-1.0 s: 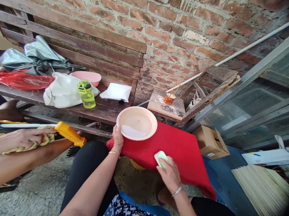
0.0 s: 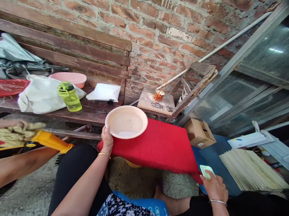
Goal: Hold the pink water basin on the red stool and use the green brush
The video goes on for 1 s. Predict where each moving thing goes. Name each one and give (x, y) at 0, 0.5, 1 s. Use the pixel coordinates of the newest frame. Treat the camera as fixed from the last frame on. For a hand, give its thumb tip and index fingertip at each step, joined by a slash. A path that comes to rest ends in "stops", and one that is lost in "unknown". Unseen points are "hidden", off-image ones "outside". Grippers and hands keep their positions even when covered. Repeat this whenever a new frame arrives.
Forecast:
light green scrub brush: (207, 172) (196, 167) (203, 175)
right hand: (202, 174)/(203, 172) (196, 172)/(195, 167) (201, 169)/(202, 171)

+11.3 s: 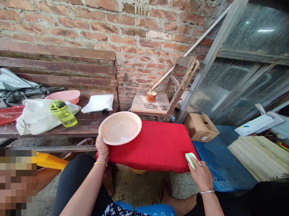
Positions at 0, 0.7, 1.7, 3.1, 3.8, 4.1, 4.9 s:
light green scrub brush: (192, 160) hidden (207, 161) (210, 162) hidden hidden (207, 163)

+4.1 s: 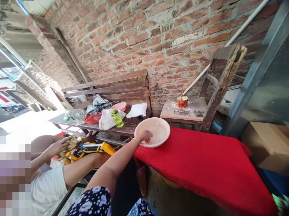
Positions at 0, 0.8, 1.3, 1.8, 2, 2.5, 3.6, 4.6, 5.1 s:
light green scrub brush: hidden outside (259, 204) outside (258, 201) outside outside outside outside

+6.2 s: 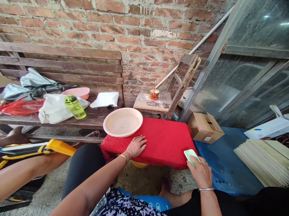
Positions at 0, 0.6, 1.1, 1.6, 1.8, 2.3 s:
light green scrub brush: (191, 157) (203, 162) (169, 147) (195, 154) (169, 144) (196, 152)
right hand: (191, 161)/(191, 156) (203, 159)/(202, 160) (167, 151)/(168, 147) (191, 154)/(195, 153) (167, 149)/(169, 146) (192, 153)/(197, 152)

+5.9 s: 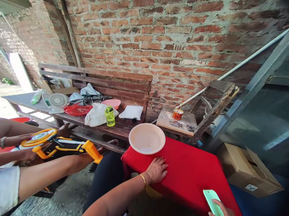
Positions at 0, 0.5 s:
left hand: (167, 172)/(168, 166) (170, 210)/(166, 204)

